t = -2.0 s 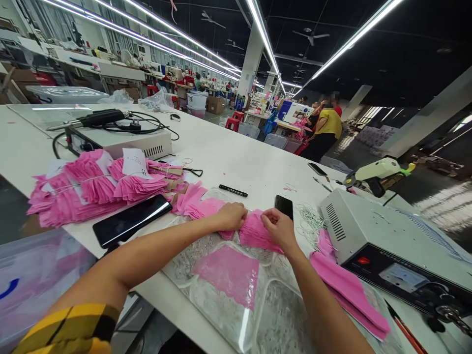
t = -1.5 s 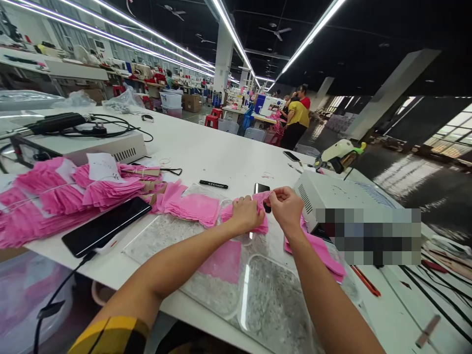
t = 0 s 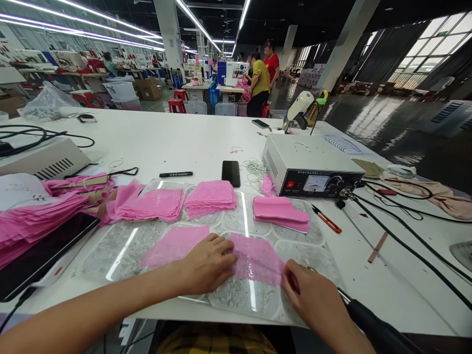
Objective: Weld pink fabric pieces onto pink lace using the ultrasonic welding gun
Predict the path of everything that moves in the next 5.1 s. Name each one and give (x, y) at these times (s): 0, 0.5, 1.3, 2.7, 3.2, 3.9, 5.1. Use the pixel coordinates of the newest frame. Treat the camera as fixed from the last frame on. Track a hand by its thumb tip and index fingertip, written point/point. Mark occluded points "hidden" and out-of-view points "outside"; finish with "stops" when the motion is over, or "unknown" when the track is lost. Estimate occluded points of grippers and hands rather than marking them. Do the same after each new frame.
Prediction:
pink fabric piece: (280, 209) (283, 209) (274, 208) (272, 208) (258, 256) (261, 259) (255, 257)
left hand: (232, 270)/(232, 266) (265, 214)/(263, 212) (266, 217)/(263, 213) (261, 208)/(255, 211) (240, 261)/(239, 266) (236, 270)/(236, 271) (229, 260)/(235, 264)
right hand: (284, 272)/(286, 279) (292, 248)/(296, 256) (290, 220)/(285, 218) (288, 219)/(283, 217) (283, 273)/(269, 274) (295, 280)/(284, 278) (285, 267)/(277, 264)

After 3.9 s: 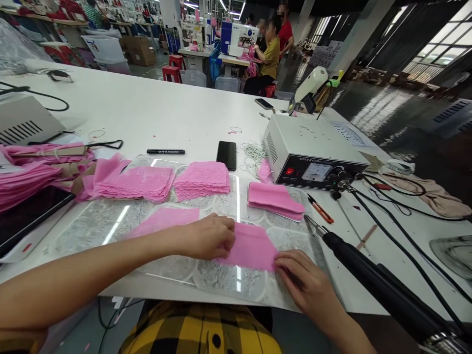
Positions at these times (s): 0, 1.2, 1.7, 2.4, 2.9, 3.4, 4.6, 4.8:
pink fabric piece: (251, 246) (245, 243) (233, 256) (233, 256) (233, 256) (233, 256) (247, 245) (249, 244)
pink fabric piece: (168, 222) (168, 222) (158, 230) (186, 235) (171, 233) (169, 232) (166, 224) (166, 224)
left hand: (224, 255)/(224, 256) (217, 245)/(224, 249) (198, 199)/(214, 217) (171, 229)/(185, 213) (143, 235)/(159, 215) (143, 226)/(156, 218) (217, 250)/(229, 253) (211, 253)/(234, 256)
right hand: (284, 267)/(273, 265) (275, 255)/(267, 251) (201, 218)/(193, 222) (214, 221)/(215, 228) (191, 210)/(190, 217) (206, 240)/(195, 244) (277, 274)/(265, 261) (294, 277)/(280, 264)

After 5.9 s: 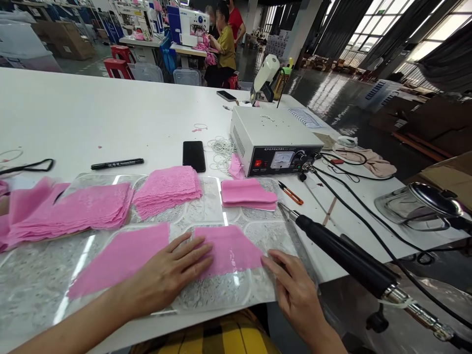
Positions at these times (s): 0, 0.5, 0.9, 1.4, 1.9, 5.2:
black ultrasonic welding gun: (344, 256) (344, 256) (344, 256) (360, 256) (387, 288) hidden
left hand: (187, 267)/(215, 259) (187, 267)/(215, 261) (207, 266)/(234, 262) (208, 267)/(235, 264) (208, 269)/(234, 264) (180, 280)/(199, 271)
right hand: (281, 273)/(262, 257) (283, 274)/(268, 260) (325, 255)/(344, 235) (350, 239)/(352, 225) (415, 286)/(371, 263) unknown

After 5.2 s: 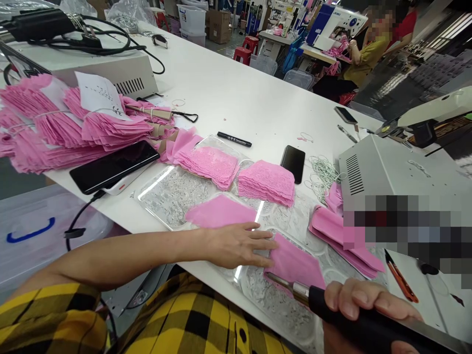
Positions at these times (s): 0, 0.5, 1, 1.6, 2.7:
black ultrasonic welding gun: hidden hidden (361, 308) (340, 295) (337, 290)
left hand: (252, 259)/(269, 265) (255, 258)/(271, 264) (225, 246)/(239, 241) (227, 249)/(241, 241) (225, 247)/(236, 248)

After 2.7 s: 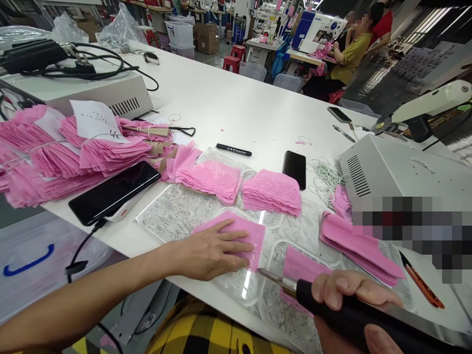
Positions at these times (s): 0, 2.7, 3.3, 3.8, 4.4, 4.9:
black ultrasonic welding gun: (372, 323) hidden (256, 256) (254, 252) (253, 256) (267, 245)
left hand: (238, 269)/(249, 268) (187, 232)/(211, 240) (185, 233)/(209, 241) (185, 235)/(208, 243) (185, 234)/(206, 242) (184, 235)/(200, 244)

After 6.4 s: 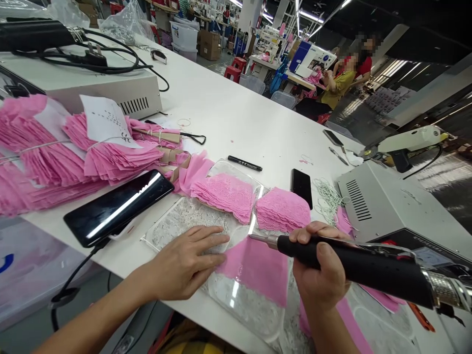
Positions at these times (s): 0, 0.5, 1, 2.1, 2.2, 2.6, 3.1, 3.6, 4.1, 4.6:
black ultrasonic welding gun: (354, 265) (356, 272) (343, 268) (375, 277) (397, 283) (382, 277) (382, 278) (394, 282) (427, 300) (438, 305)
right hand: (318, 242)/(323, 238) (319, 247)/(320, 241) (307, 249)/(309, 245) (335, 252)/(338, 248) (351, 253)/(356, 251) (340, 250)/(344, 247) (343, 249)/(349, 248) (352, 253)/(355, 254) (380, 265)/(382, 266) (386, 271)/(387, 269)

